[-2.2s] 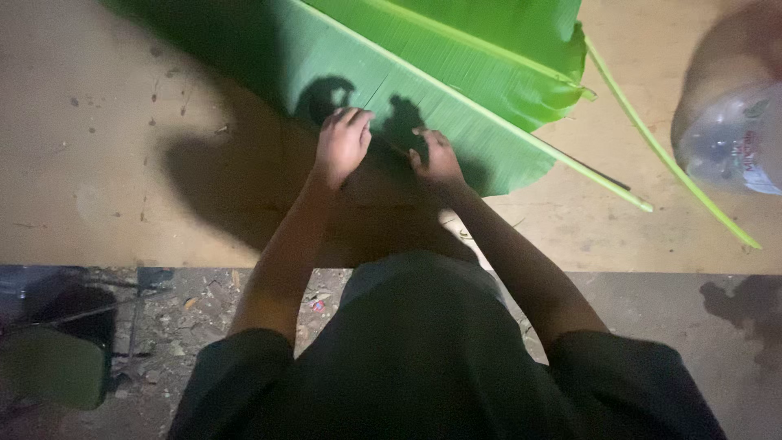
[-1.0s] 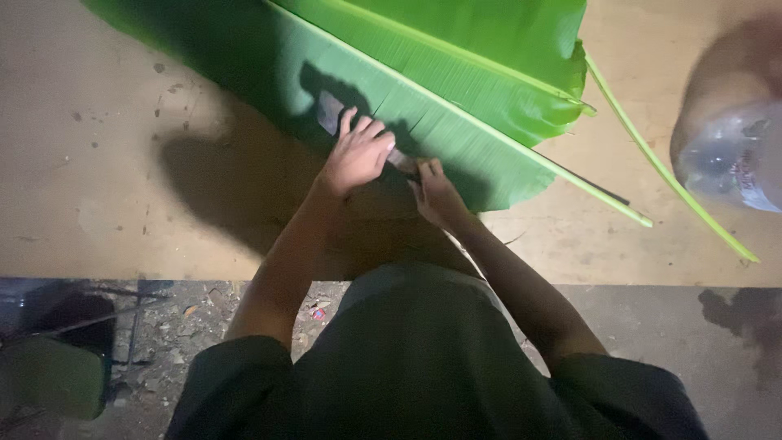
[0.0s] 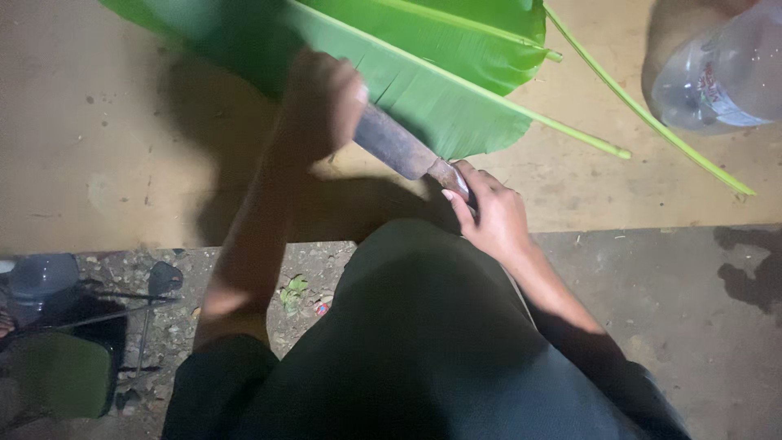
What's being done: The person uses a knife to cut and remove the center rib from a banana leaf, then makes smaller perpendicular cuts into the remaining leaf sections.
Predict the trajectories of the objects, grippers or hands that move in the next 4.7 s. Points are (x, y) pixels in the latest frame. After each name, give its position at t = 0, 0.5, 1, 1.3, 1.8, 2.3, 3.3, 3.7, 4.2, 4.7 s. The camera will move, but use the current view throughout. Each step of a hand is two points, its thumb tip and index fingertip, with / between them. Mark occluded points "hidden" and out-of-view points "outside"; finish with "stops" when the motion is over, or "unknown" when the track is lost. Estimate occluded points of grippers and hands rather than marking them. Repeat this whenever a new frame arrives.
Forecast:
large knife with red handle: (422, 160) (443, 152) (445, 156) (452, 158) (461, 151) (465, 145) (467, 148) (459, 159) (458, 178) (455, 191)
half banana leaf with center rib: (323, 65) (323, 65) (323, 65) (323, 65) (323, 65) (289, 61) (286, 124) (304, 197) (305, 200) (284, 201)
left hand: (359, 96)/(351, 95) (399, 118)/(407, 89) (414, 153)/(434, 136) (362, 110)/(369, 102) (385, 101)/(384, 89) (403, 85)/(411, 70) (369, 100)/(381, 88) (369, 143)/(379, 132) (379, 157)/(383, 148) (364, 160)/(369, 155)
right hand: (449, 193)/(457, 163) (471, 191)/(475, 165) (464, 186)/(483, 169) (467, 187)/(485, 173) (472, 182)/(481, 164) (475, 178)/(484, 159) (475, 178)/(485, 162) (473, 190)/(480, 170) (473, 205)/(479, 185) (468, 215)/(478, 200)

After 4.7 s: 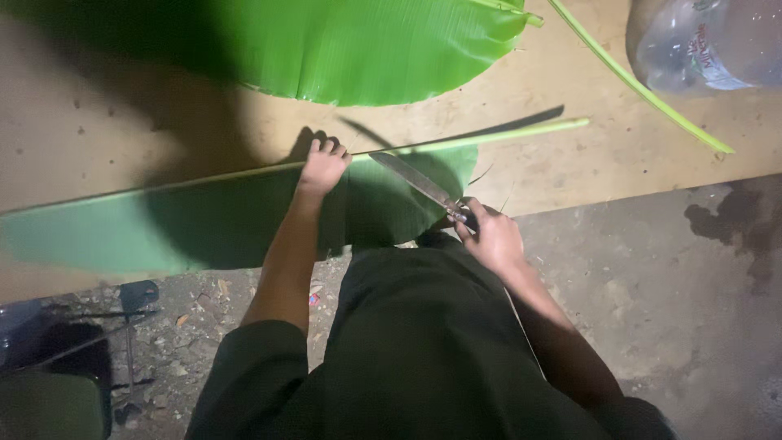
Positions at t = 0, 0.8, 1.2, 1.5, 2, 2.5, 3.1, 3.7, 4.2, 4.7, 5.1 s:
large knife with red handle: (442, 199) (427, 217) (432, 218) (445, 218) (437, 196) (430, 185) (416, 166) (426, 166) (435, 168) (451, 169) (423, 163)
half banana leaf with center rib: (259, 216) (238, 187) (251, 222) (253, 213) (249, 210) (253, 217) (256, 214) (218, 211) (208, 216) stops
left hand: (340, 165)/(344, 158) (335, 150)/(335, 145) (341, 164)/(347, 150) (341, 164)/(344, 157) (347, 169)/(348, 160) (353, 169)/(352, 160) (348, 166)/(355, 159) (313, 155)/(298, 144) (351, 160)/(357, 146) stops
right hand: (458, 223)/(466, 207) (454, 257)/(454, 232) (463, 252)/(456, 227) (474, 248)/(461, 214) (475, 216)/(433, 186) (456, 198)/(419, 176) (445, 174)/(412, 165) (448, 179)/(414, 162) (459, 177)/(427, 164) (473, 184)/(441, 165) (445, 172)/(407, 164)

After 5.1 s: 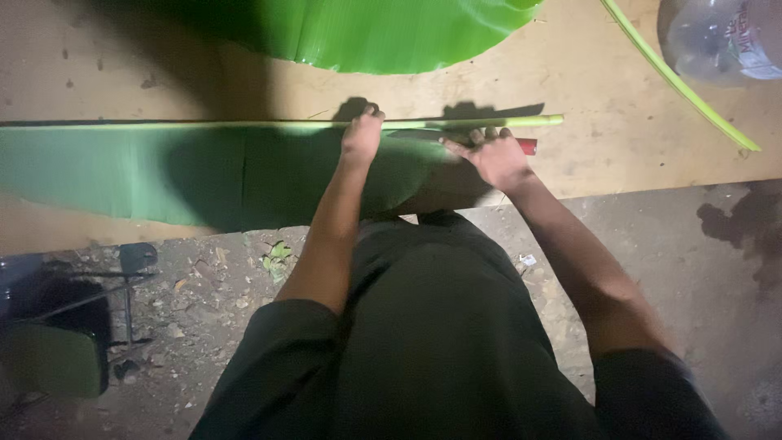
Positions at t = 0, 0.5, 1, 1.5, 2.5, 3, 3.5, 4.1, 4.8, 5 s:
large knife with red handle: (457, 139) (451, 136) (484, 138) (522, 140) (449, 133) (481, 136) (537, 143) (485, 136) (452, 136) (445, 132)
half banana leaf with center rib: (220, 174) (221, 171) (220, 174) (220, 175) (224, 170) (223, 171) (223, 173) (250, 163) (266, 174) (272, 178)
left hand: (372, 127)/(380, 118) (374, 123)/(380, 117) (373, 122)/(378, 117) (371, 123)/(378, 117) (366, 123)/(382, 115) (362, 115)/(346, 105) (346, 126)/(357, 114) (378, 121)/(379, 113) (370, 124)/(374, 118) (358, 126)/(376, 114)
right hand: (480, 151)/(440, 139) (470, 153)/(436, 134) (503, 154)/(466, 134) (541, 152)/(504, 132) (473, 153)/(435, 131) (501, 150)/(462, 132) (556, 155)/(523, 132) (505, 154)/(469, 133) (470, 154)/(437, 134) (456, 163)/(422, 130)

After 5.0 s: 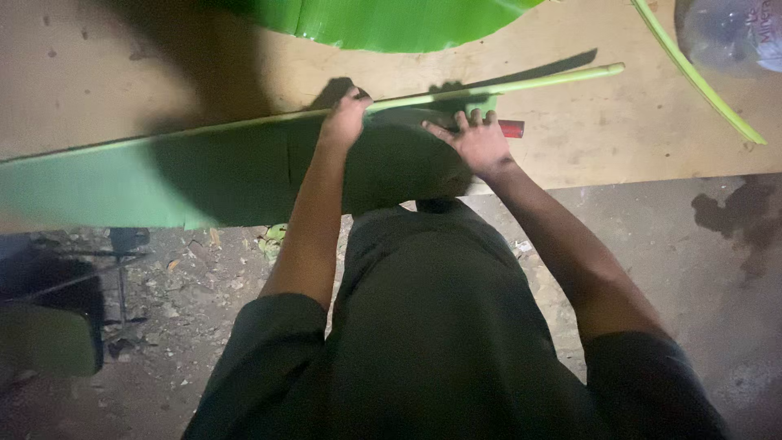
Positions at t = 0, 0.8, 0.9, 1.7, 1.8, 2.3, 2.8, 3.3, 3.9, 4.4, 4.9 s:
large knife with red handle: (442, 121) (489, 116) (499, 117) (483, 123) (467, 123) (460, 128) (531, 120) (534, 126) (465, 127) (432, 125) (426, 126)
half banana leaf with center rib: (264, 170) (259, 168) (259, 169) (260, 169) (259, 171) (260, 171) (260, 170) (257, 168) (278, 159) stops
left hand: (353, 115)/(371, 102) (355, 112)/(367, 103) (353, 114)/(366, 102) (358, 110)/(364, 106) (359, 111)/(364, 109) (359, 116)/(367, 107) (357, 111)/(367, 102) (350, 110)/(353, 100) (357, 108)/(355, 96) (350, 109)/(354, 102) (344, 106)/(352, 105)
right hand: (454, 154)/(419, 120) (504, 134)/(467, 110) (515, 132)/(480, 110) (507, 144)/(467, 121) (486, 144)/(448, 120) (466, 169)/(445, 125) (548, 133)/(517, 110) (549, 142)/(524, 116) (487, 148)/(449, 123) (454, 146)/(417, 124) (446, 148)/(411, 125)

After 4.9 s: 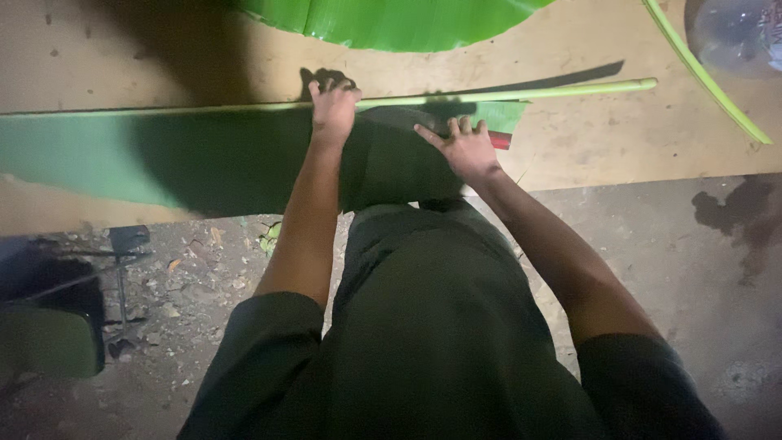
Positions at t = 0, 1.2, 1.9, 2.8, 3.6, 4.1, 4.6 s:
large knife with red handle: (433, 127) (458, 128) (549, 129) (437, 124) (532, 124) (490, 131) (437, 126)
right hand: (452, 149)/(417, 125) (469, 163)/(444, 122) (563, 145)/(538, 113) (454, 144)/(419, 121) (544, 140)/(518, 113) (521, 146)/(474, 123) (458, 146)/(422, 121)

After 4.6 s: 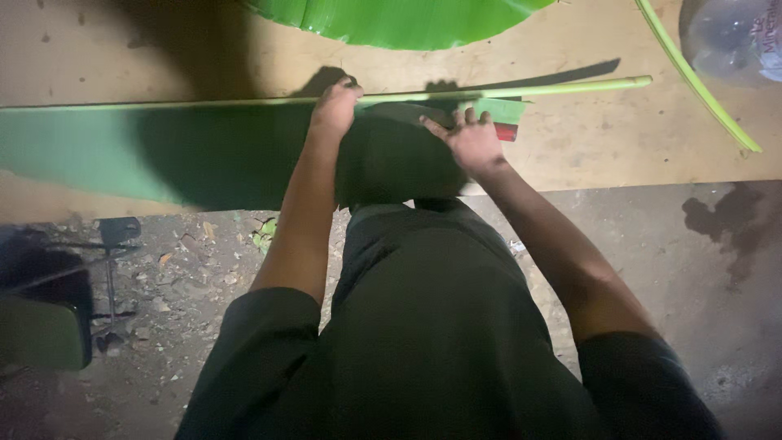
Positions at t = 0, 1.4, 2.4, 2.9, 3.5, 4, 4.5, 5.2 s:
large knife with red handle: (437, 121) (569, 126) (459, 125) (561, 125) (474, 127) (453, 125) (554, 127) (546, 141)
left hand: (355, 98)/(357, 95) (353, 88)/(349, 85) (353, 104)/(357, 99) (351, 107)/(353, 105) (358, 104)/(358, 102) (356, 103)/(361, 99) (354, 104)/(357, 102) (336, 108)/(338, 98)
right hand: (458, 142)/(423, 115) (585, 141)/(556, 112) (475, 145)/(440, 115) (574, 137)/(545, 113) (484, 155)/(456, 126) (469, 154)/(438, 119) (566, 143)/(540, 116) (557, 159)/(530, 130)

